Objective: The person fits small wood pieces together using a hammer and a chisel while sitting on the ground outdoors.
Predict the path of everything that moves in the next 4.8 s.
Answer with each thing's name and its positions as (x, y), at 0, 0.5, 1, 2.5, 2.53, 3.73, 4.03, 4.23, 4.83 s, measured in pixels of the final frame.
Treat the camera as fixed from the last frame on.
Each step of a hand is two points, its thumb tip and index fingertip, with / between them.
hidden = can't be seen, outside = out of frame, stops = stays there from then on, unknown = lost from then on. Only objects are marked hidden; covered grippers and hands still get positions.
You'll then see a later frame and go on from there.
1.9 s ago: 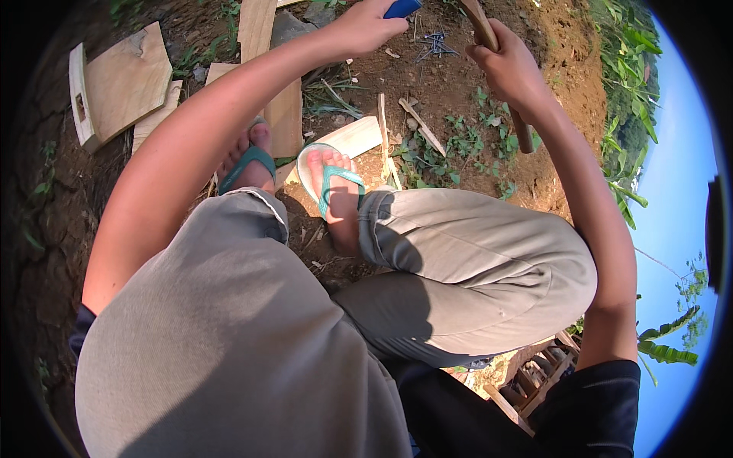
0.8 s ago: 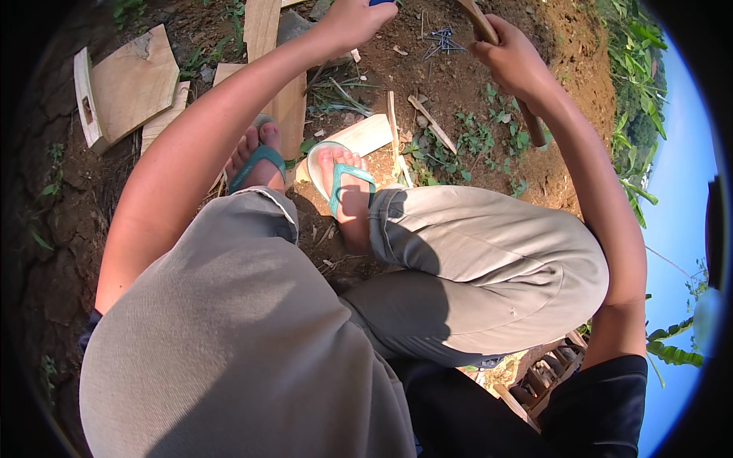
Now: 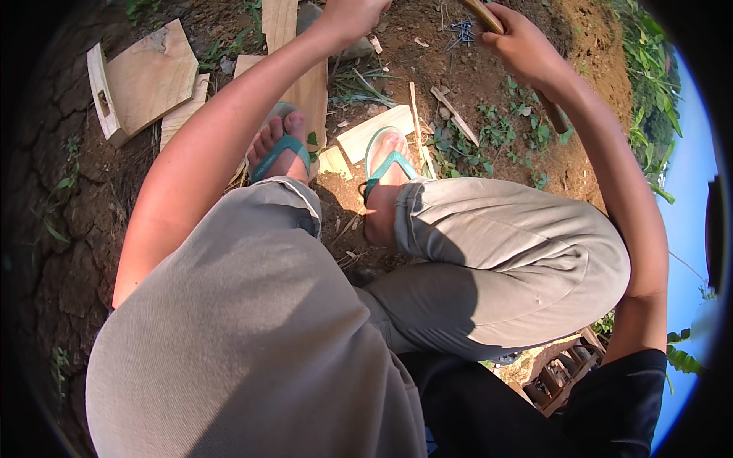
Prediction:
claw hammer with wooden handle: (510, 41) (511, 37) (517, 47) (505, 50) (501, 53) (496, 46) (491, 51) (513, 39) (415, 90)
blue-handled chisel: outside (402, 4) (405, 4) hidden hidden (396, 3) (377, 30) (394, 20) (157, 26)
left hand: outside (418, 9)/(412, 6) (416, 10)/(407, 8) (409, 7)/(403, 8) (409, 8)/(402, 8) (406, 10)/(399, 11) (392, 38)/(387, 33) (403, 29)/(399, 24) outside
right hand: (481, 35)/(485, 27) (485, 32)/(490, 25) (494, 34)/(495, 25) (480, 42)/(476, 28) (476, 46)/(472, 31) (471, 34)/(472, 24) (465, 41)/(467, 33) (480, 27)/(482, 20) (389, 79)/(402, 54)

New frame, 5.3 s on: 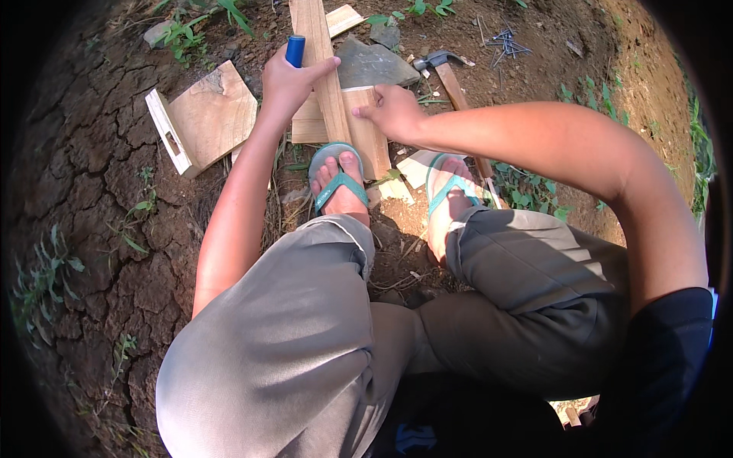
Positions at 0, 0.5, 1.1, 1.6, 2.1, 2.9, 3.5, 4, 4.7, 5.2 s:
claw hammer with wooden handle: (460, 105) (460, 105) (460, 105) (460, 105) (460, 105) (459, 108) (456, 108) (469, 101) (404, 106) (409, 107)
blue-handled chisel: (292, 66) (296, 67) (290, 68) (300, 66) (277, 66) (374, 16) (393, 41) (400, 42) (254, 105) (294, 98)
long narrow wood strip: (320, 60) (319, 60) (321, 62) (325, 58) (371, 32) (371, 32) (371, 32) (371, 32) (371, 32) (327, 52)
rectangular wood plank: (366, 129) (376, 119) (375, 124) (377, 125) (378, 125) (387, 124) (387, 124) (387, 124) (373, 124) (380, 124)
left hand: (341, 59)/(306, 56) (334, 61)/(311, 63) (326, 55)/(311, 66) (330, 56)/(315, 65) (292, 16)/(290, 14) outside outside/(402, 5) outside/(412, 4) (304, 52)/(280, 66) (329, 101)/(299, 100)
right hand: (351, 111)/(376, 106) (368, 101)/(376, 91) (368, 104)/(382, 100) (372, 104)/(398, 110) (391, 113)/(414, 106) (453, 110)/(462, 89) (454, 107)/(462, 89) (445, 99)/(459, 93) (378, 114)/(397, 95) (377, 114)/(395, 95)

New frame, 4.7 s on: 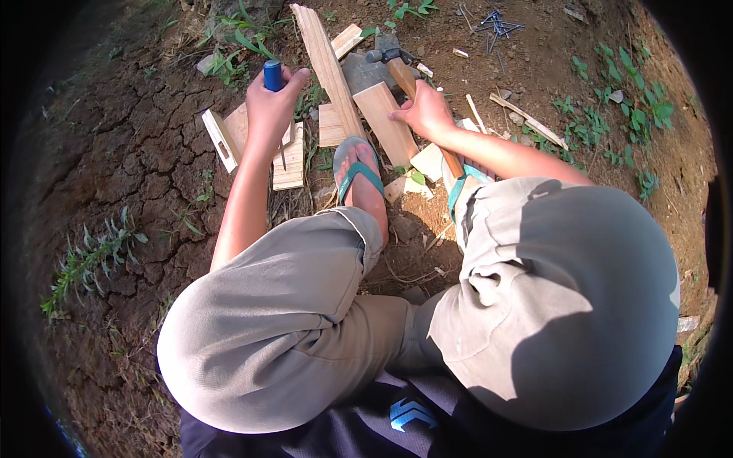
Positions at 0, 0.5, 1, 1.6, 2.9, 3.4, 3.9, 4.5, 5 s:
claw hammer with wooden handle: (421, 105) (428, 106) (426, 105) (429, 105) hidden hidden hidden (531, 43) (527, 41)
blue-handled chisel: (277, 112) (323, 107) (266, 109) (312, 82) (396, 59) (405, 63) stops
long narrow wood strip: (328, 71) (327, 66) (321, 58) stops
left hand: (310, 70)/(294, 82) (351, 107)/(329, 108) (287, 76)/(271, 68) (339, 59)/(336, 58) (415, 11)/(410, 18) (423, 11)/(421, 18) stops

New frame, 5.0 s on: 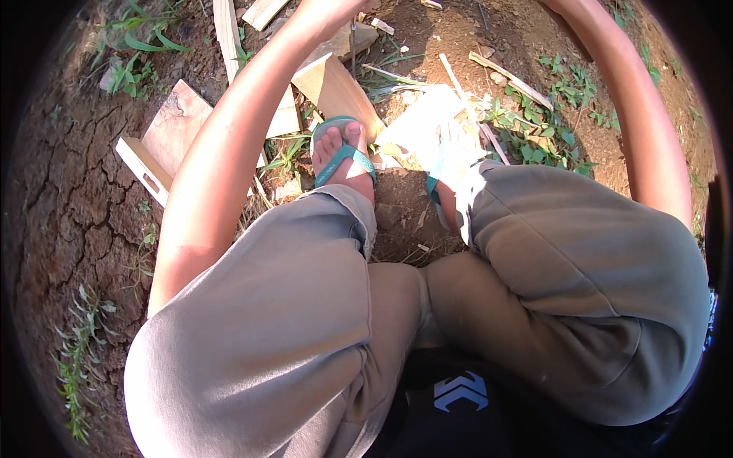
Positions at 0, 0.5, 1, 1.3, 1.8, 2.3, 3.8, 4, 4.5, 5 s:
claw hammer with wooden handle: (569, 29) (562, 24) (555, 20) (551, 18) (458, 14) (433, 45) stops
blue-handled chisel: (353, 25) (353, 27) (352, 27) (346, 28) (179, 50) (134, 185) (132, 195) (122, 198) (212, 97) (227, 105)
rectangular wood plank: (337, 95) (337, 95) (337, 95) (337, 95) (337, 95) (337, 96) (335, 27) (326, 26) (336, 4) (271, 64)
angular wood panel with slotted side piece: (167, 139) (167, 139) (167, 139) (167, 139) (167, 139) (167, 139) (169, 152) (171, 148) (296, 67) (321, 62)
left hand: outside outside outside outside outside/(165, 17) (120, 156)/(115, 168) (144, 173)/(137, 184) (139, 172)/(132, 181) (247, 73)/(231, 87) (245, 65)/(247, 72)
right hand: outside outside outside outside (442, 16)/outside (359, 114)/(375, 83) (339, 23)/(343, 15) (334, 14)/(341, 12) outside (263, 71)/(288, 49)

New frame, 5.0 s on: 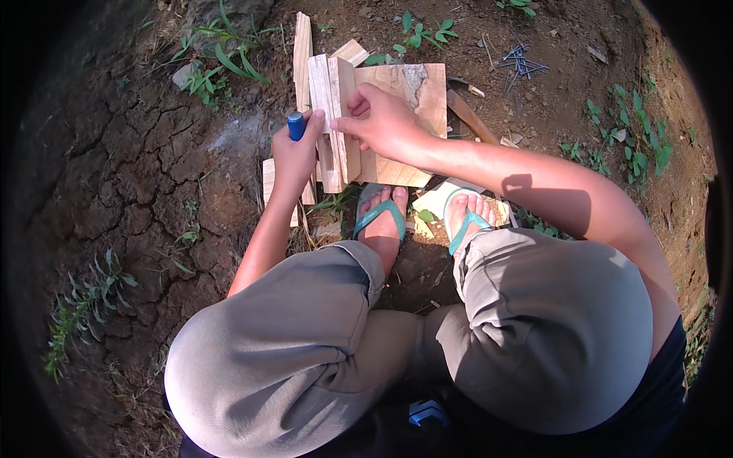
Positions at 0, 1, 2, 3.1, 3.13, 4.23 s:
blue-handled chisel: (297, 142) (302, 134) (320, 113) (321, 119) stops
rectangular wood plank: (344, 120) (341, 116) (343, 119) (332, 133) (331, 134) (337, 130)
angular wood panel with slotted side piece: (380, 124) (379, 125) (393, 114) (392, 125) stops
left hand: (320, 113)/(318, 118) (331, 113)/(327, 127) (334, 100)/(344, 113) (334, 110)/(339, 115) (334, 112)/(340, 116) (338, 122)/(346, 111)
right hand: (336, 124)/(357, 109) (335, 123)/(354, 89) (349, 109)/(370, 86) (346, 125)/(358, 106) (345, 127)/(357, 108) (343, 113)/(362, 108)

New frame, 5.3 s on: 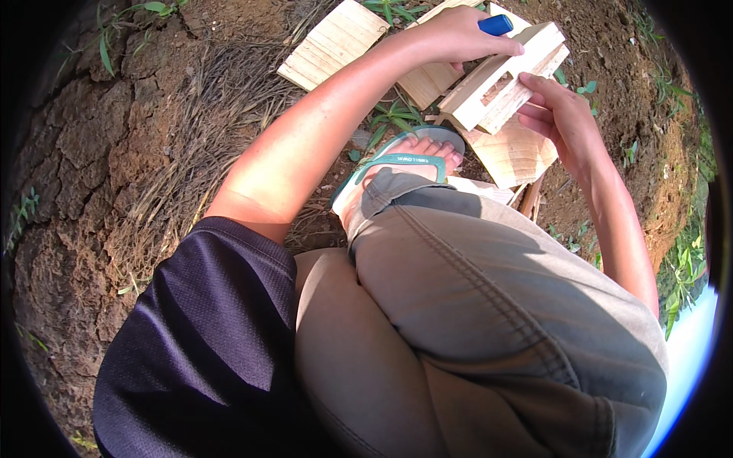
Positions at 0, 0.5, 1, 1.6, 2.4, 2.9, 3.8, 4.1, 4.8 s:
blue-handled chisel: (481, 31) (479, 31) (479, 31) (478, 31) (475, 30) (477, 32) (475, 29) (472, 27) (313, 24)
rectangular wood plank: (526, 89) (527, 93) (525, 89) (556, 114) (543, 119) (546, 129) (543, 129) stops
left hand: (518, 49)/(502, 50) (519, 51)/(498, 49) (516, 47)/(500, 52) (516, 47)/(500, 53) (515, 47)/(494, 55) (514, 48)/(488, 55) (513, 50)/(500, 52) (514, 44)/(499, 45) outside
right hand: (530, 77)/(518, 81) (531, 77)/(519, 81) (527, 76)/(515, 78) (565, 108)/(563, 97) (562, 142)/(559, 112) (557, 142)/(556, 115) (552, 140)/(560, 122) (552, 138)/(559, 119) (548, 143)/(553, 119)

